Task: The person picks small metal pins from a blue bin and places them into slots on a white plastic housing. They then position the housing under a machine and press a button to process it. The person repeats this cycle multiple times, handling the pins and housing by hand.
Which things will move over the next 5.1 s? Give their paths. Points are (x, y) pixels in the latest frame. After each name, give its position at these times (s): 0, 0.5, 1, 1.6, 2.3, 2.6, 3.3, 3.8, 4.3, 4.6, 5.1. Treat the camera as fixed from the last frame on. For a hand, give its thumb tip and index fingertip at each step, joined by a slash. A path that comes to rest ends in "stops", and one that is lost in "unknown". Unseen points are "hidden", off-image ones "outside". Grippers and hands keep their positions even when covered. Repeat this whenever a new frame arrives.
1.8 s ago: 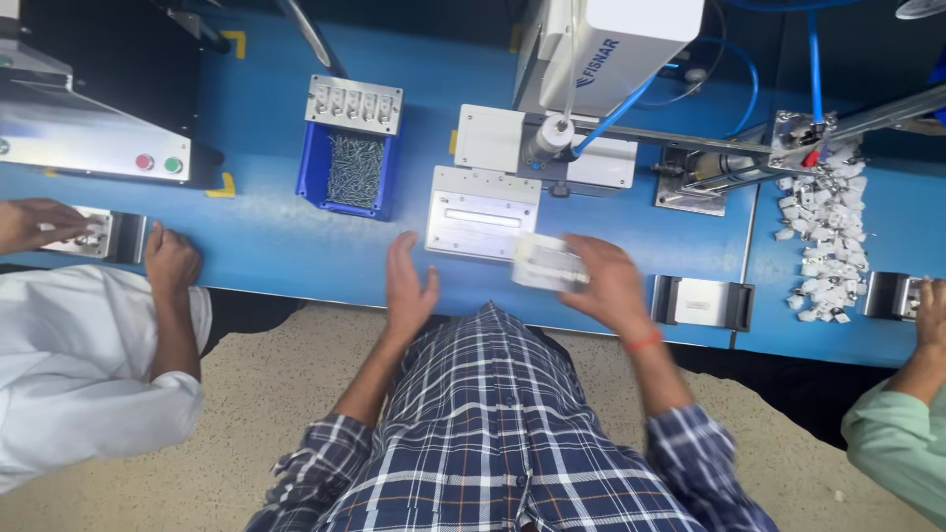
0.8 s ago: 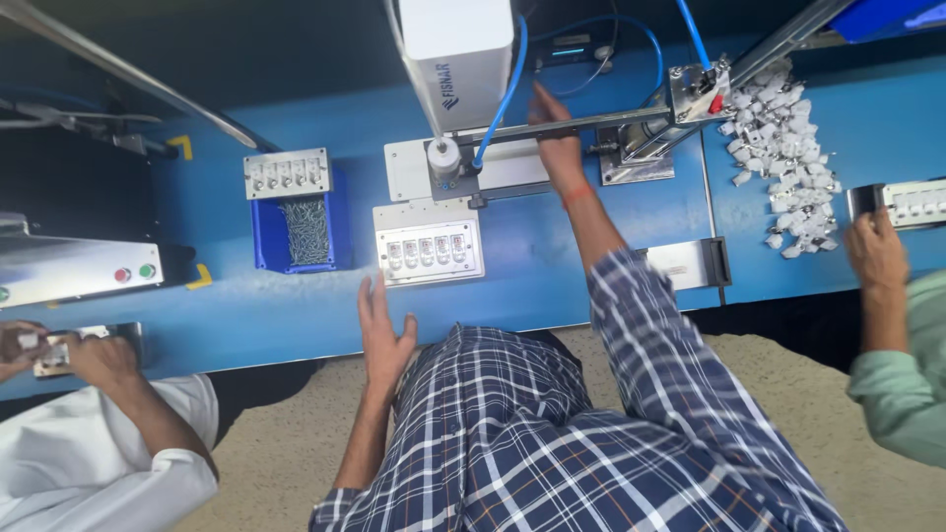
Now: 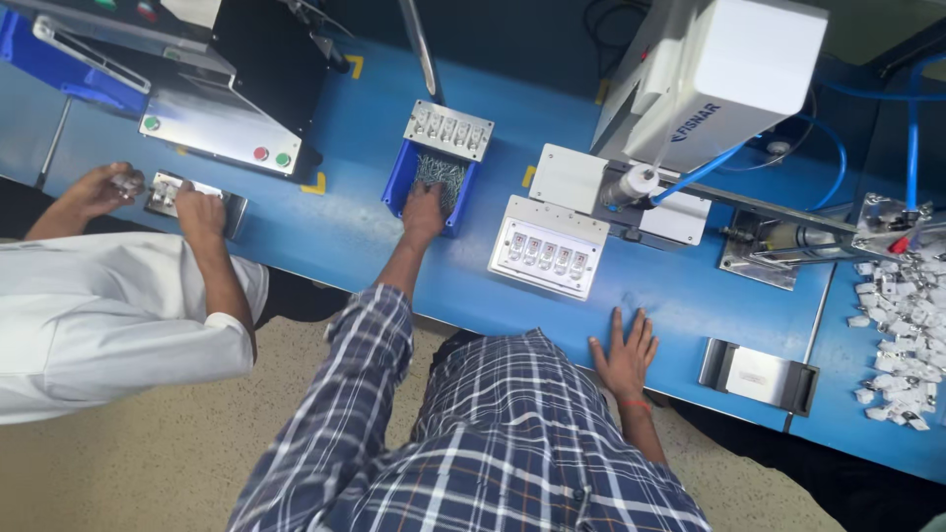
bunch of small metal pins: hidden (424, 186) (435, 187) (426, 198) (478, 279) (507, 304) (561, 327) (587, 337) (610, 352) (598, 348) (615, 335)
left hand: (449, 207)/(445, 174) (436, 164)/(438, 159) (434, 165)/(440, 164) (432, 169)/(436, 164) (474, 259)/(486, 283) (512, 288)/(518, 315) (560, 329)/(567, 329) (583, 336)/(586, 336) (613, 363)/(615, 354) (594, 346)/(603, 340) (575, 340)/(580, 330)
right hand: (588, 334)/(617, 299) (584, 330)/(619, 297) (583, 328)/(618, 295) (578, 327)/(617, 293) (507, 328)/(514, 311) (511, 311)/(517, 291) (572, 326)/(567, 314) (601, 337)/(593, 333) (621, 346)/(609, 350) (613, 339)/(603, 344) (637, 333)/(628, 324)

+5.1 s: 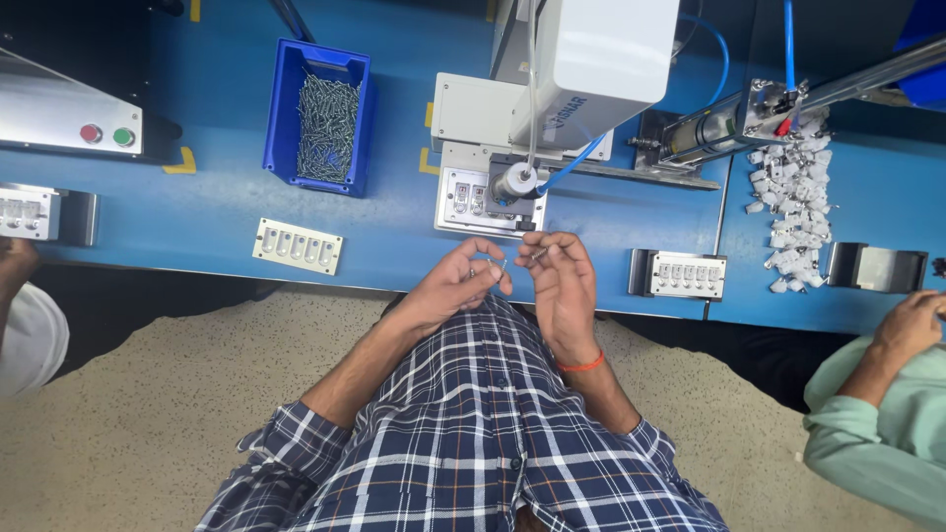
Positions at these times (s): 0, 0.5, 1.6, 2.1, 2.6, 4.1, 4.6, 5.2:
bunch of small metal pins: (535, 256) (494, 276) (451, 266) (460, 264) (465, 259) (499, 250) (479, 223) (440, 248)
left hand: (496, 269)/(501, 259) (473, 265)/(472, 245) (446, 261)/(461, 229) (458, 269)/(475, 237) (460, 257)/(474, 254) (394, 205)/(384, 199) (422, 191)/(457, 186) (443, 227)/(455, 219)
right hand: (555, 249)/(545, 242) (511, 259)/(503, 257) (453, 269)/(457, 255) (465, 261)/(468, 252) (477, 259)/(478, 247) (503, 239)/(496, 253) (496, 212)/(483, 215) (513, 202)/(517, 194)

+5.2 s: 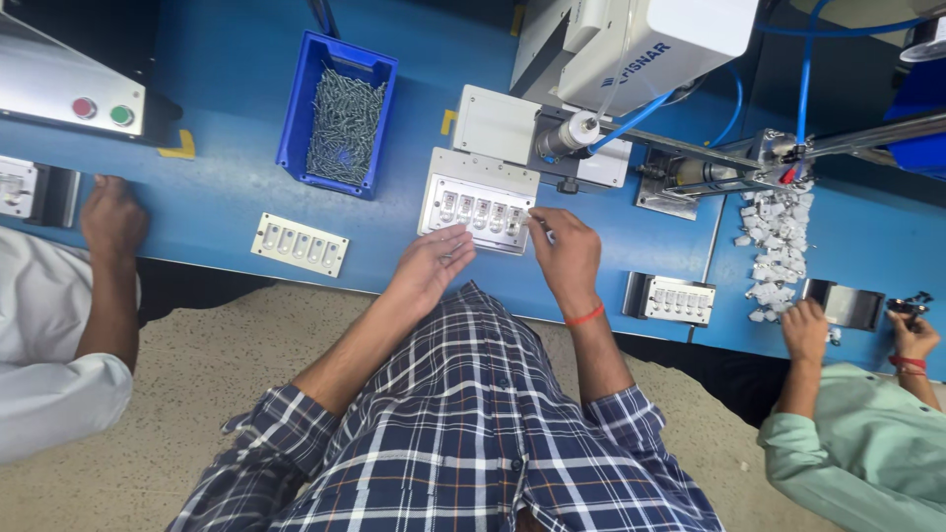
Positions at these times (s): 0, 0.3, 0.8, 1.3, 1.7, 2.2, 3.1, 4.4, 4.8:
bunch of small metal pins: (446, 257) (433, 263) (448, 252) (466, 250) (449, 244) (475, 247) (443, 250) (426, 232) (450, 233)
left hand: (453, 237)/(463, 229) (444, 250)/(456, 239) (455, 243)/(470, 232) (469, 239)/(485, 224) (456, 236)/(470, 239) (477, 250)/(486, 256) (450, 258)/(465, 243) (426, 233)/(433, 211) (454, 239)/(454, 194)
right hand: (530, 221)/(533, 213) (529, 219)/(531, 219) (514, 228)/(527, 215) (480, 254)/(483, 241) (509, 220)/(514, 213) (493, 239)/(491, 222) (496, 213)/(496, 204) (476, 208)/(476, 198) (458, 238)/(455, 220)

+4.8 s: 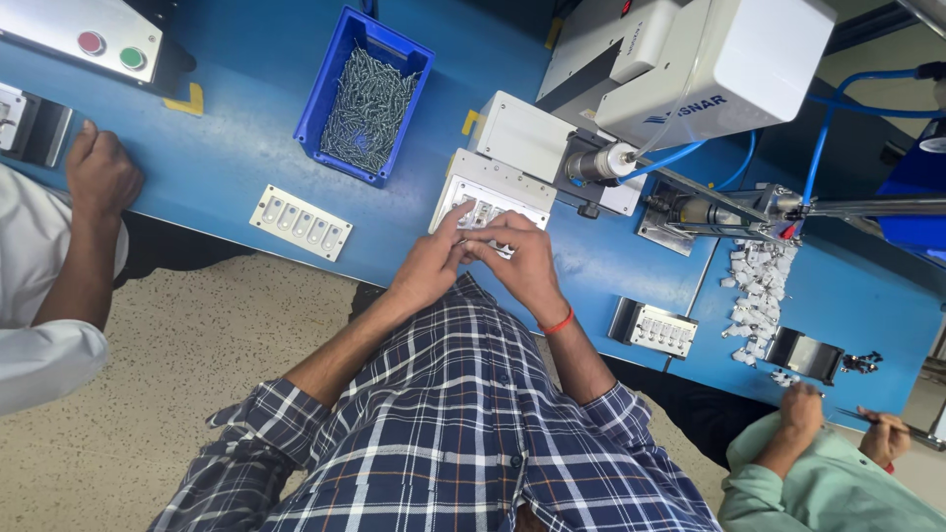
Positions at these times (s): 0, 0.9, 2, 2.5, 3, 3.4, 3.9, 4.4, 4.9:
five-slot metal tray with white housings: (492, 216) (492, 216) (490, 207) (355, 136) (353, 116) stops
five-slot metal tray: (301, 223) (301, 223) (301, 223) (301, 223) (301, 223) (355, 229) (558, 269) (678, 279) (678, 279)
five-slot metal tray with white housings: (662, 331) (662, 331) (662, 331) (662, 331) (662, 331) (662, 331) (662, 331) (654, 336) (576, 274)
bunch of small metal pins: (460, 241) (474, 204) hidden hidden hidden hidden hidden hidden hidden
left hand: (461, 247)/(469, 202) (445, 237)/(435, 203) (452, 245)/(446, 224) (354, 131)/(363, 126) (301, 148)/(291, 142) (338, 223)/(307, 195) (414, 261)/(415, 241) (375, 254)/(376, 237) (422, 260)/(424, 255)
right hand: (469, 248)/(468, 230) (474, 208)/(478, 200) (488, 242)/(505, 184) (429, 255)/(435, 194) (466, 287)/(464, 260) (463, 277)/(470, 249) (520, 274)/(509, 242) (622, 356)/(639, 304) (557, 297)/(582, 242)

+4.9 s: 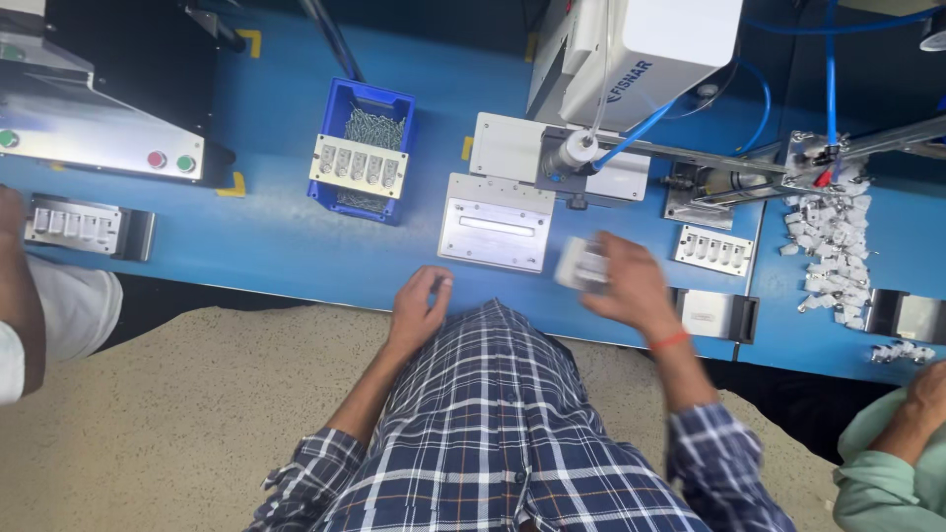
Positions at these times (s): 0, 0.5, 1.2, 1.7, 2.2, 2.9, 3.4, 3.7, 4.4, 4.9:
five-slot metal tray with white housings: (594, 267) (489, 230) (504, 233) stops
five-slot metal tray: (72, 225) (72, 225) (72, 225) (72, 225) (393, 268) (516, 279) (653, 251) (644, 247) stops
left hand: (445, 282)/(447, 277) (462, 291)/(459, 251) (465, 301)/(464, 267) (414, 294)/(408, 274) (407, 270)/(374, 250) (455, 301)/(456, 274) (391, 259)/(389, 247) (373, 153)/(374, 136) (370, 126)/(380, 119) (373, 127)/(387, 130)
right hand: (588, 295)/(602, 235) (479, 255)/(476, 197) (586, 200)/(597, 180) (626, 81)/(630, 50) (549, 285)/(546, 274) (475, 301)/(460, 262) (632, 261)/(622, 223) (543, 290)/(564, 255) (539, 285)/(563, 247) (539, 289)/(563, 248)

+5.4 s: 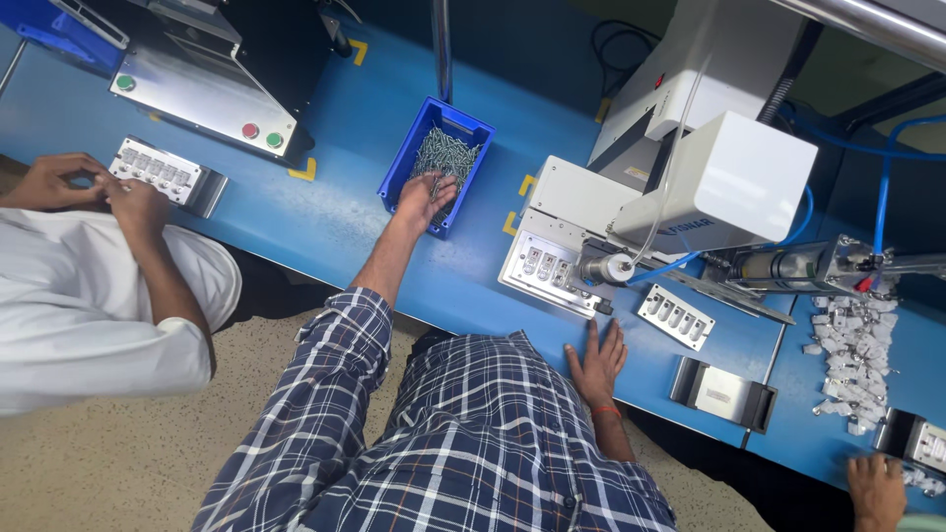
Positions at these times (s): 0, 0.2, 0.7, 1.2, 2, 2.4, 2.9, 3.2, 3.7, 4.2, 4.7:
bunch of small metal pins: (439, 191) (435, 188) (430, 183) (412, 171) (530, 305) (530, 313) (501, 294) (504, 300) (525, 310) (543, 318) (553, 323)
left hand: (437, 162)/(450, 159) (434, 167)/(450, 161) (429, 158)/(442, 150) (427, 155)/(424, 142) (528, 313)/(540, 293) (528, 312)/(542, 301) (511, 300)/(516, 291) (509, 304)/(518, 295) (524, 300)/(532, 297) (533, 308)/(538, 310) (544, 316)/(549, 326)
right hand: (562, 339)/(593, 306) (561, 339)/(592, 306) (560, 337)/(591, 305) (558, 337)/(591, 307) (540, 325)/(543, 302) (542, 325)/(544, 311) (632, 313)/(639, 306) (620, 310)/(624, 306) (578, 332)/(588, 321) (554, 325)/(561, 316) (567, 332)/(570, 326)

